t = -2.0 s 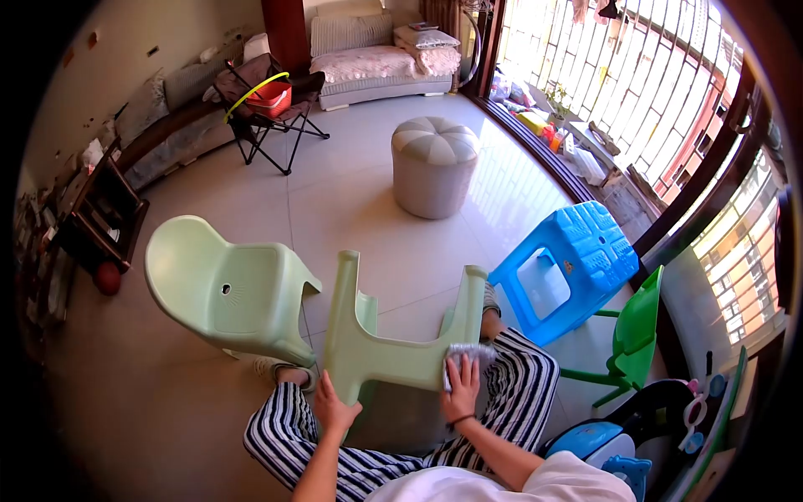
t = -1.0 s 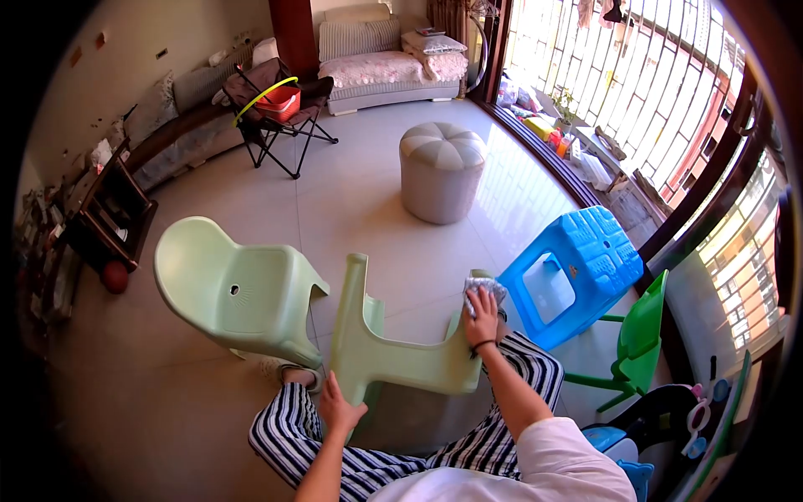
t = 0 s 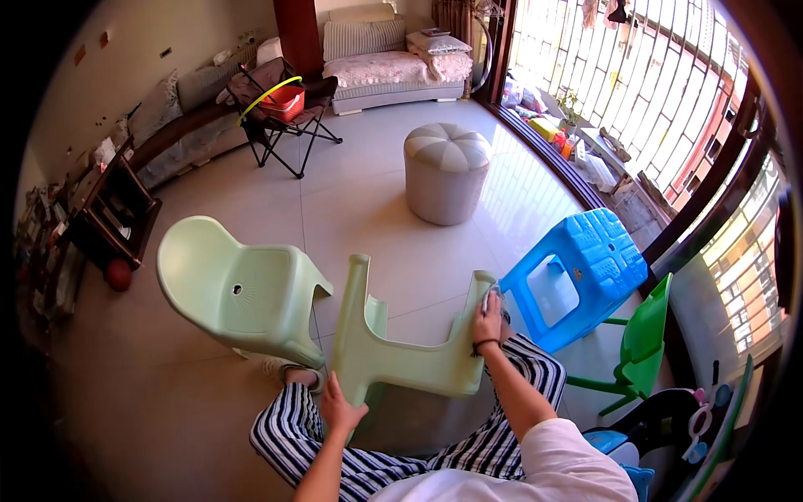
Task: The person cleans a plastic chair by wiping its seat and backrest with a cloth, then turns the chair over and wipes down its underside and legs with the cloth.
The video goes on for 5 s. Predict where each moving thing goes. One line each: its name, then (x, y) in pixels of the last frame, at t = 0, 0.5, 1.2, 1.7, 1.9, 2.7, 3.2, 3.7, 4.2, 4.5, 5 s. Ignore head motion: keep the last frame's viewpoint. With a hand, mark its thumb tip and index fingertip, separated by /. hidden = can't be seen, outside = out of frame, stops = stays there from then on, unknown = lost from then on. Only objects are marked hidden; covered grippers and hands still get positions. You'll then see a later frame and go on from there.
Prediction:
light green plastic chair: (403, 365) (403, 366) (401, 365) (403, 365) (403, 365) (403, 365) (403, 364) (403, 365) (386, 366) (401, 365) (388, 363)
gray textured cleaning cloth: (491, 300) (478, 339) (474, 371) (492, 302) (480, 371) (484, 373) (490, 286) (460, 378) (426, 354) (477, 358) (404, 352)
right hand: (479, 302)/(492, 290) (454, 365)/(455, 347) (450, 398)/(454, 379) (474, 314)/(481, 299) (459, 390)/(468, 371) (476, 375)/(485, 361) (469, 304)/(471, 292) (431, 406)/(428, 391) (402, 394)/(390, 373) (457, 388)/(460, 365) (377, 394)/(367, 375)

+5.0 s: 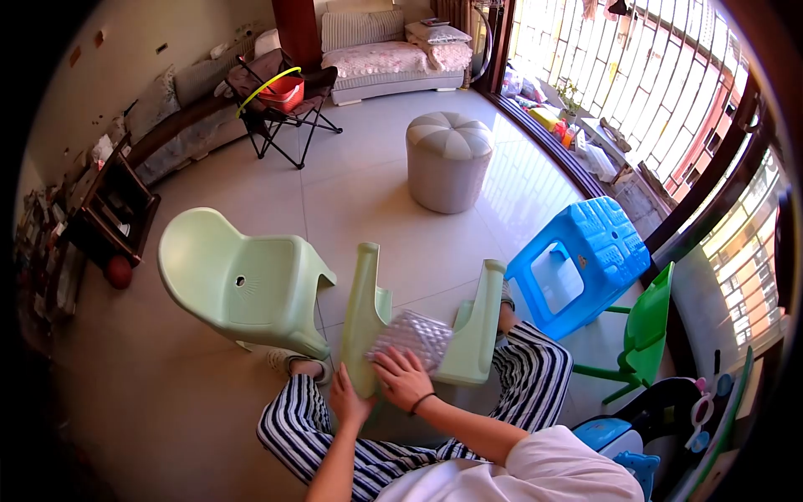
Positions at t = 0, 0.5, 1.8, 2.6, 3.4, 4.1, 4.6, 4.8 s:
light green plastic chair: (395, 351) (393, 350) (388, 354) (413, 349) (392, 364) (410, 364) (398, 354) (414, 358)
gray textured cleaning cloth: (413, 340) (431, 352) (426, 357) (383, 321) (371, 304) (389, 352) (424, 350) (381, 340)
left hand: (374, 394)/(341, 365) (374, 394)/(340, 364) (374, 395)/(340, 364) (358, 388)/(339, 372) (302, 383)/(313, 383) (318, 377)/(324, 374) (376, 393)/(339, 364) (378, 397)/(338, 369)
right hand: (386, 384)/(375, 364) (391, 395)/(390, 375) (401, 372)/(394, 354) (353, 351)/(341, 336) (345, 342)/(344, 329) (363, 380)/(354, 363) (393, 370)/(386, 352) (350, 367)/(342, 353)

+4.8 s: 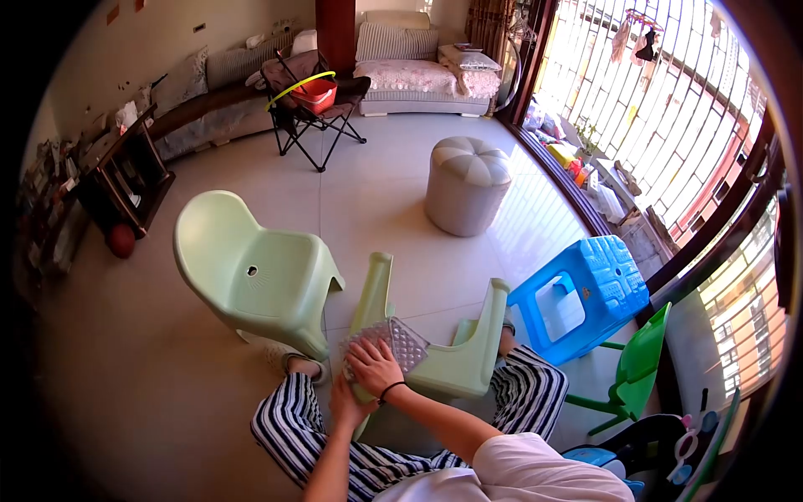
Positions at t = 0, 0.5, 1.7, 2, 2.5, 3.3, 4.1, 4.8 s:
gray textured cleaning cloth: (390, 346) (479, 361) (490, 333) (486, 317) (481, 319) (468, 274) (450, 289) (440, 325)
right hand: (357, 369)/(350, 354) (459, 377)/(462, 360) (491, 323)/(494, 315) (481, 314)/(492, 303) (487, 321)/(491, 312) (445, 297)/(447, 278) (435, 309)/(435, 289) (466, 322)/(471, 302)

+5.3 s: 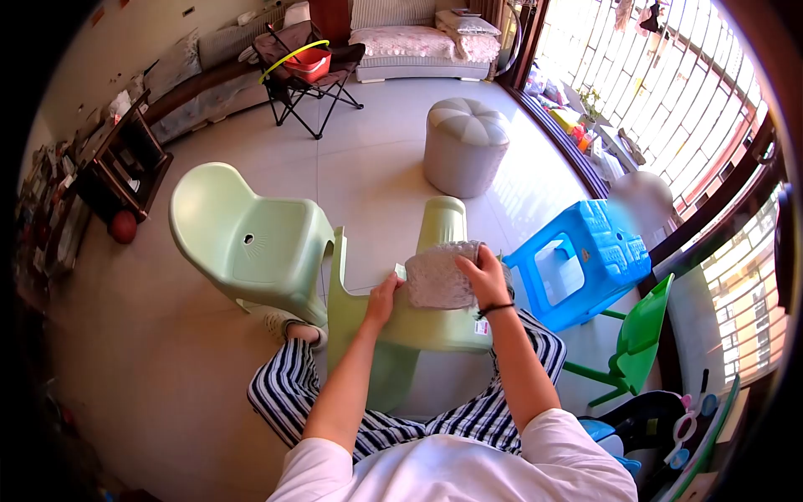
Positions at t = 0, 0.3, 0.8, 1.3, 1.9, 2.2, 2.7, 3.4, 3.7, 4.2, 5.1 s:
light green plastic chair: (404, 329) (389, 334) (399, 329) (394, 335) (389, 334) (407, 322) (386, 331) (379, 325) (397, 320) stops
gray textured cleaning cloth: (443, 276) (449, 308) (442, 299) (438, 277) (446, 288) (446, 221) (439, 287) (437, 308) (473, 324) (462, 330) (470, 335)
left hand: (392, 275)/(401, 282) (386, 276)/(397, 284) (387, 275)/(397, 286) (380, 276)/(394, 286) (378, 278)/(395, 287) (384, 276)/(398, 284) (373, 275)/(393, 286) (355, 276)/(368, 287) (359, 273)/(368, 282) (372, 265)/(370, 272) (368, 265)/(369, 271)
right hand: (457, 259)/(459, 251) (476, 311)/(482, 291) (455, 284)/(467, 268) (405, 302)/(395, 277) (407, 318)/(404, 295) (414, 236)/(413, 226) (405, 313)/(401, 299) (408, 325)/(406, 304) (463, 322)/(473, 306) (444, 331)/(455, 313) (472, 326)/(481, 319)

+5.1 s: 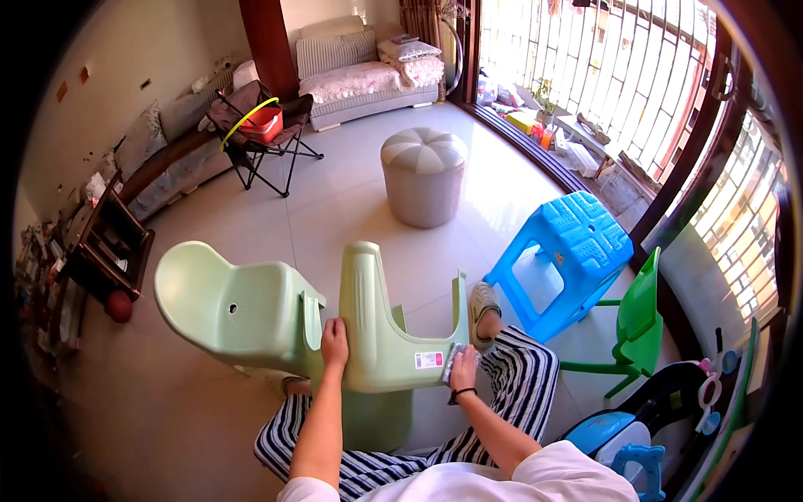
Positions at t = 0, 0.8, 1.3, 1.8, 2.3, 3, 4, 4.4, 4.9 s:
gray textured cleaning cloth: (458, 363) (448, 361) (455, 359) (418, 360) (446, 361) (409, 322) (403, 317) (403, 280) (460, 361)
left hand: (338, 318)/(342, 323) (345, 319)/(347, 323) (337, 320)/(341, 322) (338, 322)/(341, 324) (349, 320)/(351, 322) (338, 322)/(351, 322) (343, 321)/(364, 315) (347, 320)/(368, 314) (337, 323)/(347, 321)
right hand: (457, 355)/(466, 344) (430, 357)/(443, 340) (447, 356)/(454, 339) (389, 383)/(390, 361) (430, 360)/(442, 342) (374, 349)/(373, 322) (368, 354)/(365, 340) (370, 308)/(368, 293) (451, 358)/(455, 343)

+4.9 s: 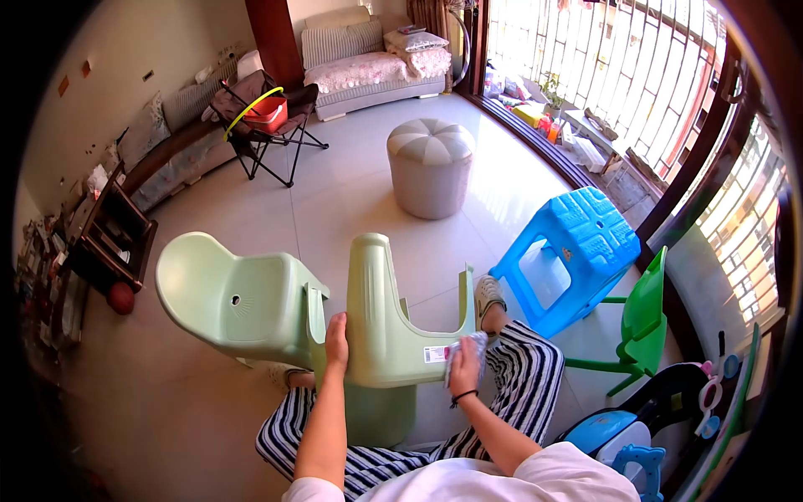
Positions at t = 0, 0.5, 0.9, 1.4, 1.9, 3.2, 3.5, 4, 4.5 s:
gray textured cleaning cloth: (465, 356) (422, 349) (457, 356) (468, 357) (424, 343) (421, 338) (470, 349) (450, 328) (442, 353)
left hand: (341, 316)/(351, 314) (353, 316)/(354, 319) (352, 315)/(353, 318) (348, 316)/(351, 317) (350, 317)/(352, 318) (366, 315)/(365, 318) (362, 314)/(361, 317) (340, 324)/(344, 330) (332, 332)/(340, 328)
right hand: (456, 353)/(461, 338) (392, 379)/(388, 355) (437, 352)/(445, 335) (455, 353)/(458, 336) (400, 372)/(391, 351) (397, 369)/(394, 345) (467, 347)/(472, 334) (440, 331)/(436, 325) (415, 337)/(422, 350)

